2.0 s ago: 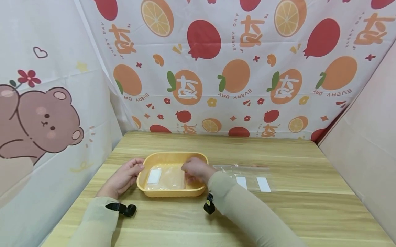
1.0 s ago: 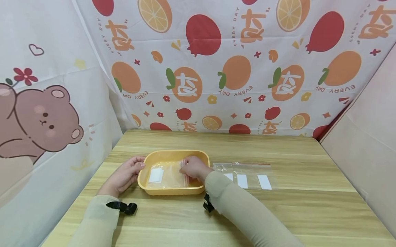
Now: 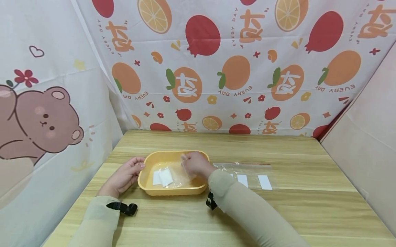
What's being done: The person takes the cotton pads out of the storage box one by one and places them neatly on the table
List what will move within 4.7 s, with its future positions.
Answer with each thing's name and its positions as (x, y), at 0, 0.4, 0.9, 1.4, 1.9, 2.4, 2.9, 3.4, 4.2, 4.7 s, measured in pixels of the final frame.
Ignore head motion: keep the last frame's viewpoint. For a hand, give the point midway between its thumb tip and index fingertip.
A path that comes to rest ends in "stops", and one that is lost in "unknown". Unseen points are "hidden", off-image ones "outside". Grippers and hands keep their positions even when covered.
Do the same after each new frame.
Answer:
clear zip bag with white cotton pad: (174, 174) (181, 167) (194, 159) (209, 153) (237, 153) (268, 161) (297, 180) (300, 193) (291, 184) (290, 182)
right hand: (172, 165) (177, 155) (188, 148) (202, 142) (226, 139) (254, 149) (282, 171) (282, 176) (271, 169) (270, 167)

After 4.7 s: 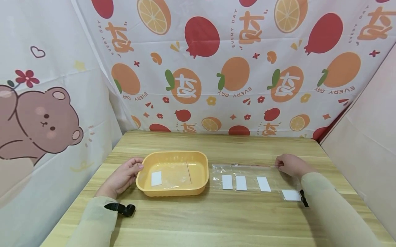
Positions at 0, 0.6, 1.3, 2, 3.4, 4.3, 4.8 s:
right hand: (269, 169) (267, 167) (246, 155) (219, 152) (176, 158) (169, 166) (164, 174)

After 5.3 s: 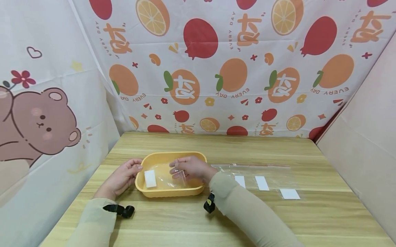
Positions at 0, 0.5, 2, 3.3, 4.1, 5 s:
clear zip bag with white cotton pad: (164, 176) (177, 166) (264, 176) (319, 189) (311, 184) (306, 184)
right hand: (161, 167) (170, 153) (248, 163) (297, 175) (288, 168) (274, 156)

